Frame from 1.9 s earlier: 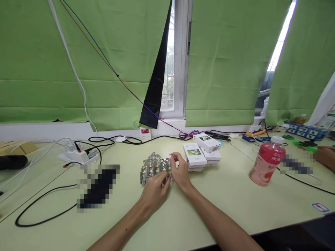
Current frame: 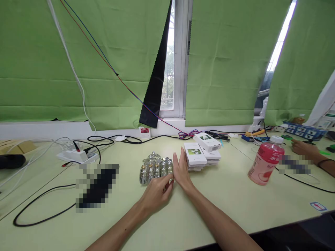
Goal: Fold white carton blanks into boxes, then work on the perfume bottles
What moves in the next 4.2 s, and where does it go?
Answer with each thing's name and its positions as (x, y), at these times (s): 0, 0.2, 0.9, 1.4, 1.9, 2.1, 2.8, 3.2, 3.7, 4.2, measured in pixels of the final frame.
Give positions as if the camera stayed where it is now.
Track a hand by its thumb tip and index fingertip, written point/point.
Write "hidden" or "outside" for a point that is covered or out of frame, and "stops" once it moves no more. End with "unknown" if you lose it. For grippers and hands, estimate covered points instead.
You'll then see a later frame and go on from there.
left hand: (171, 182)/(175, 183) (171, 182)/(175, 182) (170, 177)/(165, 186) (170, 176)/(164, 187) (170, 175)/(163, 186) stops
right hand: (175, 154)/(181, 146) (176, 154)/(179, 147) (173, 156)/(168, 160) (172, 156)/(168, 163) (172, 156)/(169, 164) (172, 156)/(168, 164) (174, 155)/(169, 164) (174, 155)/(169, 162) (179, 164)/(173, 153) (184, 173)/(175, 163)

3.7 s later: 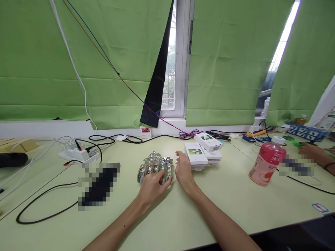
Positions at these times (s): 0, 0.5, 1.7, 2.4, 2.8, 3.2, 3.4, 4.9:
right hand: (180, 164)/(174, 153) (185, 173)/(175, 163) (179, 165)/(171, 161) (176, 164)/(170, 163) (175, 166)/(169, 163) (176, 171)/(166, 166) (176, 171)/(166, 165) (175, 172)/(166, 171)

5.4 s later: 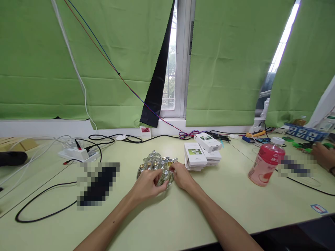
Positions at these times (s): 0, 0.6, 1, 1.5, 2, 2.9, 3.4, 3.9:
left hand: (165, 181)/(157, 184) (166, 180)/(157, 183) (167, 178)/(158, 183) (168, 177)/(159, 182) stops
right hand: (175, 172)/(168, 172) (171, 163)/(171, 167) (169, 161)/(173, 167) (169, 160)/(169, 165) (171, 159)/(168, 160) (169, 160)/(168, 164) (169, 160)/(167, 163) (168, 162)/(166, 162)

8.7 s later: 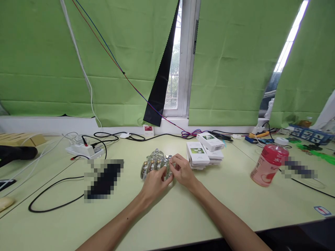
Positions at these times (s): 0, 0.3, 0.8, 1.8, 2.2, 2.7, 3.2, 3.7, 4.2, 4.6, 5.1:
right hand: (171, 164)/(170, 168) (171, 163)/(170, 166) (170, 163)/(170, 167) (171, 163)/(169, 165) (171, 164)/(168, 165) (171, 163)/(168, 160) (171, 163)/(167, 159) (171, 163)/(168, 164) stops

